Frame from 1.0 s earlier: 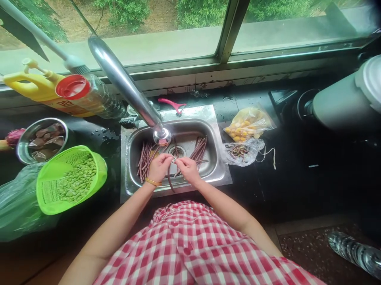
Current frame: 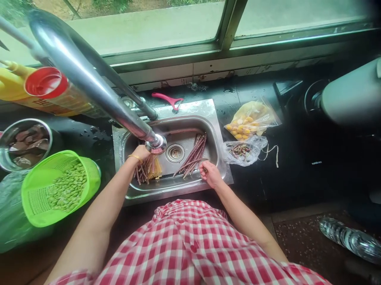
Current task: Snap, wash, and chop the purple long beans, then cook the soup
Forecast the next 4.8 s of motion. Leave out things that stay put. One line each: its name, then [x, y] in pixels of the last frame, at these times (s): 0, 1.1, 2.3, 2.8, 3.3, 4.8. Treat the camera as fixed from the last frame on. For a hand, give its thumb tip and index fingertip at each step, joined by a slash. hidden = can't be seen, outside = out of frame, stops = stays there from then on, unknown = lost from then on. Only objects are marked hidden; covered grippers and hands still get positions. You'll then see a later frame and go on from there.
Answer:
purple long bean: hidden [188, 162] [179, 170] [175, 173] [178, 167] hidden
left hand: [157, 148]/[153, 152] [192, 164]/[192, 164] [164, 148]/[165, 148] [151, 147]/[150, 150] [155, 152]/[154, 155] unknown
right hand: [202, 162]/[201, 167] [206, 165]/[204, 172] [207, 168]/[204, 167] [195, 181]/[193, 186] [202, 182]/[200, 186] [253, 147]/[244, 146]

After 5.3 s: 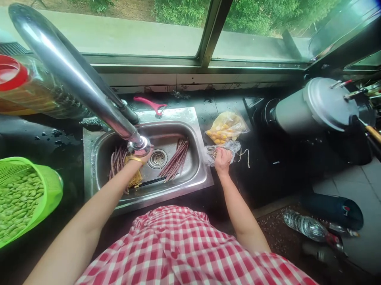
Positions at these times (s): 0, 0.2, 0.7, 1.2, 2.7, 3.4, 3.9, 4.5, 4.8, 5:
purple long bean: hidden hidden hidden [183, 160] [175, 180] [154, 174] [161, 172] [177, 186] [176, 184] [177, 181]
right hand: [220, 151]/[217, 149] [222, 150]/[219, 146] [195, 161]/[191, 161] [196, 161]/[192, 161] [182, 178]/[183, 185] [187, 173]/[184, 173] [177, 186]/[176, 191] [180, 189]/[181, 194] [179, 187]/[180, 194] [179, 181]/[180, 188]

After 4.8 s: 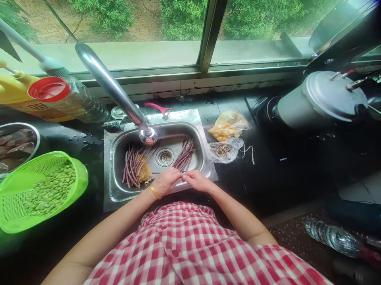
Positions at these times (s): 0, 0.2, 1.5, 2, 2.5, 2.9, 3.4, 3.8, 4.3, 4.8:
purple long bean: hidden hidden hidden hidden [192, 167] [188, 172] [172, 183] [151, 180] [151, 162] [168, 174]

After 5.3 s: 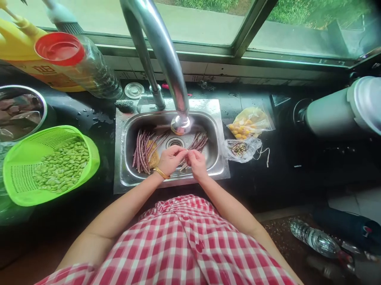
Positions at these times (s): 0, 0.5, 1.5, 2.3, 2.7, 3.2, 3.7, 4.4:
purple long bean: hidden hidden [177, 143] [180, 151] [177, 152] [195, 167] [192, 160] [138, 149]
left hand: [185, 151]/[185, 152] [188, 136]/[185, 136] [205, 174]/[209, 170] [172, 129]/[175, 133] [159, 126]/[163, 129] [196, 171]/[199, 170] [197, 162]/[197, 162] [180, 136]/[180, 136]
right hand: [188, 151]/[186, 158] [207, 154]/[204, 160] [209, 173]/[208, 181] [210, 171]/[207, 174] [197, 169]/[194, 176] [199, 171]/[201, 180] [197, 161]/[194, 169] [245, 149]/[238, 142]

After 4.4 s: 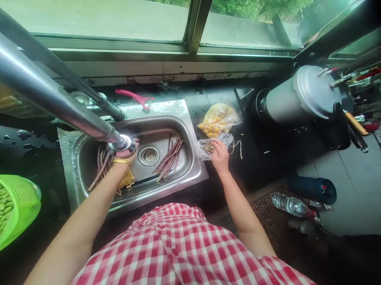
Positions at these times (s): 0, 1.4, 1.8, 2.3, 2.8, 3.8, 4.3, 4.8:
purple long bean: hidden [138, 171] [172, 185] [153, 175] [148, 172] hidden hidden hidden
left hand: [149, 147]/[149, 147] [170, 190]/[174, 185] [173, 189]/[174, 188] [131, 148]/[130, 151] [129, 158]/[126, 153] [97, 152]/[99, 149] [171, 147]/[170, 147] [170, 168]/[173, 164]
right hand: [216, 150]/[209, 143] [174, 188]/[175, 193] [174, 187]/[174, 191] [179, 177]/[175, 175] [170, 188]/[171, 196] [164, 182]/[162, 185] [186, 166]/[183, 167] [186, 167]/[184, 173]

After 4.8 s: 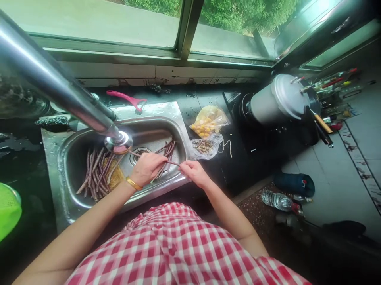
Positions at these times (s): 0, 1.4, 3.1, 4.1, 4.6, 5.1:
purple long bean: [167, 162] [142, 176] hidden hidden hidden hidden
purple long bean: hidden [154, 155] [154, 155] [133, 158] [154, 184] [144, 176]
left hand: [165, 165]/[168, 162] [115, 143]/[114, 147] [142, 148]/[142, 148] [170, 181]/[171, 178] [148, 169]/[150, 167] [114, 153]/[115, 156]
right hand: [181, 164]/[178, 170] [161, 186]/[159, 190] [177, 167]/[175, 170] [170, 178]/[173, 186] [175, 182]/[175, 189] [161, 190]/[156, 194]

